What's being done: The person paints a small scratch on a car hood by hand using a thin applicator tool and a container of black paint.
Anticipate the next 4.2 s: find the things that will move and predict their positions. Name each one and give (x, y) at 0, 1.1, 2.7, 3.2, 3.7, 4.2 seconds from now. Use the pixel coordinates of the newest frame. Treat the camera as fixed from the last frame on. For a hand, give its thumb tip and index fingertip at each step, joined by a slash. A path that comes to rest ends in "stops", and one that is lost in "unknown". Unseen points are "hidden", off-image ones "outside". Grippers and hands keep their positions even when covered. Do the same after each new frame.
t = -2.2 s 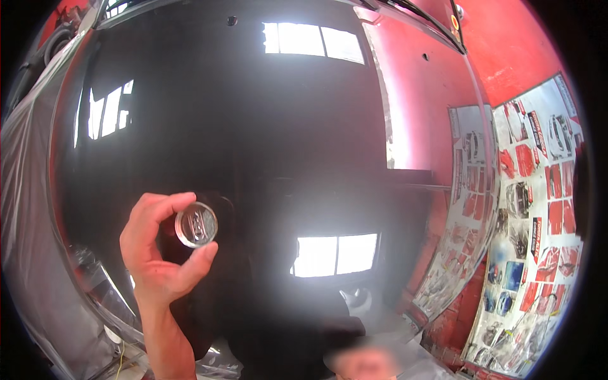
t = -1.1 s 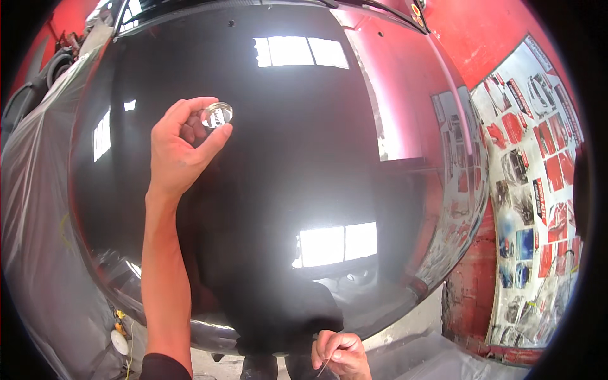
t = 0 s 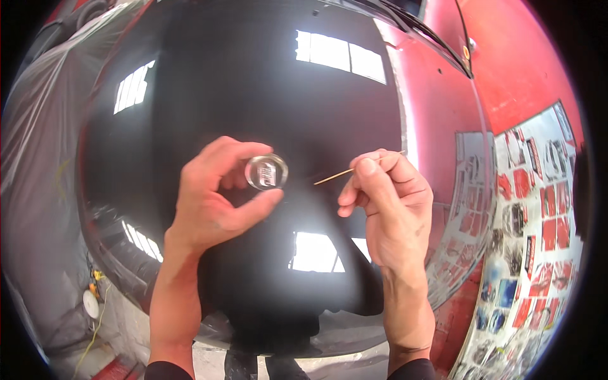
small round paint container: (267, 172) (267, 176) (258, 183) stops
thin wooden applicator stick: (349, 171) (322, 172) (372, 91) stops
left hand: (269, 192)/(265, 154) (268, 197)/(265, 159) (261, 203)/(257, 164) unknown
right hand: (365, 163)/(357, 170) (323, 175)/(324, 179) (375, 88)/(373, 94) stops

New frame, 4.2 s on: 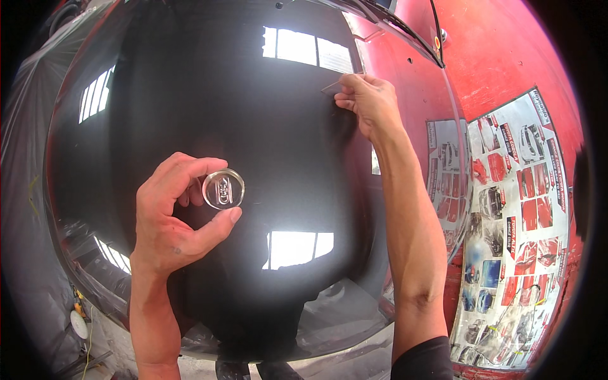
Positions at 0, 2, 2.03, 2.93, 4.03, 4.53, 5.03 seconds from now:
small round paint container: (223, 190) (192, 154) (191, 150) (215, 194) (208, 284) (202, 288) (189, 281)
left hand: (229, 211)/(221, 168) (202, 170)/(186, 139) (202, 166)/(186, 137) (225, 214)/(217, 175) (221, 301)/(204, 259) (221, 308)/(191, 260) (206, 302)/(179, 253)
right hand: (345, 78)/(344, 83) (302, 376)/(299, 374) (300, 377)/(297, 375) outside (226, 354)/(227, 349) (226, 345)/(227, 342) (223, 342)/(225, 338)

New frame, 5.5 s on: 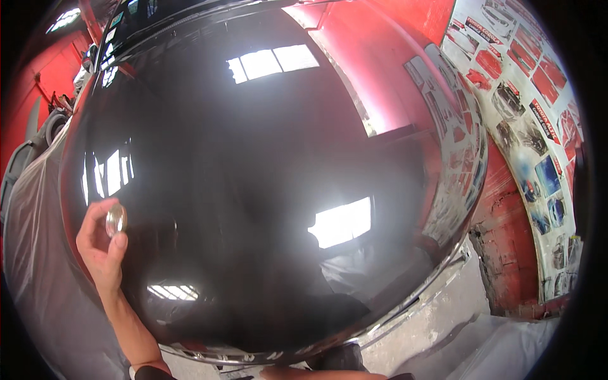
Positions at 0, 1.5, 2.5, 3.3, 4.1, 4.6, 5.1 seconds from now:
small round paint container: (116, 220) outside outside outside outside outside outside
thin wooden applicator stick: hidden hidden outside outside (189, 317) (188, 165) (192, 164)
left hand: (122, 234)/(113, 203) outside/(164, 375) outside outside outside outside outside
right hand: (266, 376)/(268, 372) outside outside outside (245, 371)/(251, 374) (186, 159)/(194, 161) (191, 161)/(198, 167)

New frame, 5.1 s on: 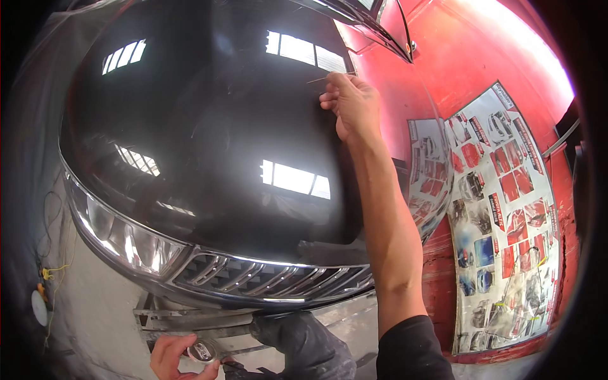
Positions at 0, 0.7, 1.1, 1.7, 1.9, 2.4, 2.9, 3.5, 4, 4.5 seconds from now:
small round paint container: (200, 351) (198, 350) (197, 351) (196, 352) (196, 352) (211, 378) outside hidden hidden hidden
thin wooden applicator stick: (329, 77) (328, 79) (328, 79) (328, 78) (328, 78) (298, 125) (252, 204) hidden hidden hidden
left hand: (213, 362)/(192, 336) (209, 359)/(191, 336) (208, 360)/(189, 337) (208, 362)/(188, 337) (208, 362)/(188, 337) outside/(193, 364) outside unknown
right hand: (333, 75)/(329, 82) (331, 76)/(326, 84) (331, 76)/(326, 84) (331, 76)/(327, 84) (332, 76)/(327, 84) (355, 86)/(347, 83) (249, 201)/(242, 203) (202, 319)/(205, 318) (79, 323)/(82, 325) (46, 279)/(52, 284)

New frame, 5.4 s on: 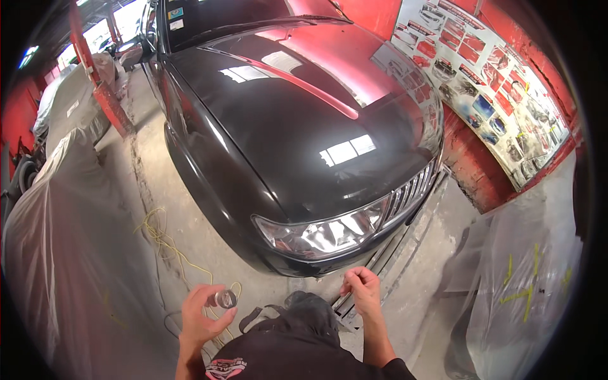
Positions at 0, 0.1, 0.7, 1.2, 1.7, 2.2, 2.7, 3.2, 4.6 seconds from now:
small round paint container: (224, 299) (232, 282) (225, 216) (219, 184) (215, 173) (236, 168) (259, 164) (265, 161) (310, 161)
thin wooden applicator stick: hidden hidden (337, 215) (332, 180) (329, 179) (355, 182) (369, 183) (373, 182) (373, 181)
left hand: (233, 310)/(223, 289) (240, 294)/(230, 272) (233, 227)/(221, 206) (227, 191)/(212, 176) (226, 179)/(209, 168) (246, 177)/(232, 161) (267, 173)/(255, 155) (274, 172)/(262, 154) (310, 173)/(313, 148)
right hand: (347, 273)/(345, 276) (356, 259)/(353, 263) (338, 205)/(337, 207) (345, 172)/(341, 177) (336, 176)/(333, 174) (353, 180)/(352, 181) (370, 179)/(369, 184) (375, 178)/(373, 183) (376, 181)/(376, 179)

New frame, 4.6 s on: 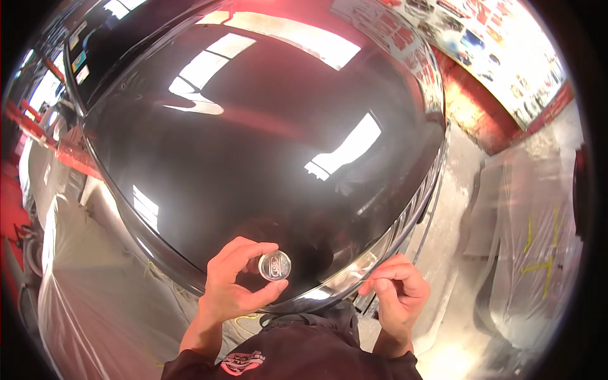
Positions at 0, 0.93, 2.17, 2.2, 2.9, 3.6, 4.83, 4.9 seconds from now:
small round paint container: (274, 265) (293, 241) (316, 252) (315, 252) (292, 257) (295, 255) (291, 259) (291, 259)
thin wooden applicator stick: (371, 279) (381, 231) (349, 241) (348, 241) (327, 101) (282, 84) (304, 102) (304, 103)
left hand: (279, 279)/(273, 245) (307, 256)/(287, 220) (325, 267)/(312, 232) (324, 267)/(311, 232) (303, 269)/(287, 237) (308, 269)/(288, 234) (302, 274)/(282, 237) (302, 273)/(283, 238)
right hand: (376, 278)/(375, 277) (379, 235)/(386, 224) (349, 243)/(352, 238) (349, 243)/(351, 238) (330, 96)/(325, 107) (287, 69)/(283, 78) (311, 104)/(302, 107) (310, 104)/(303, 109)

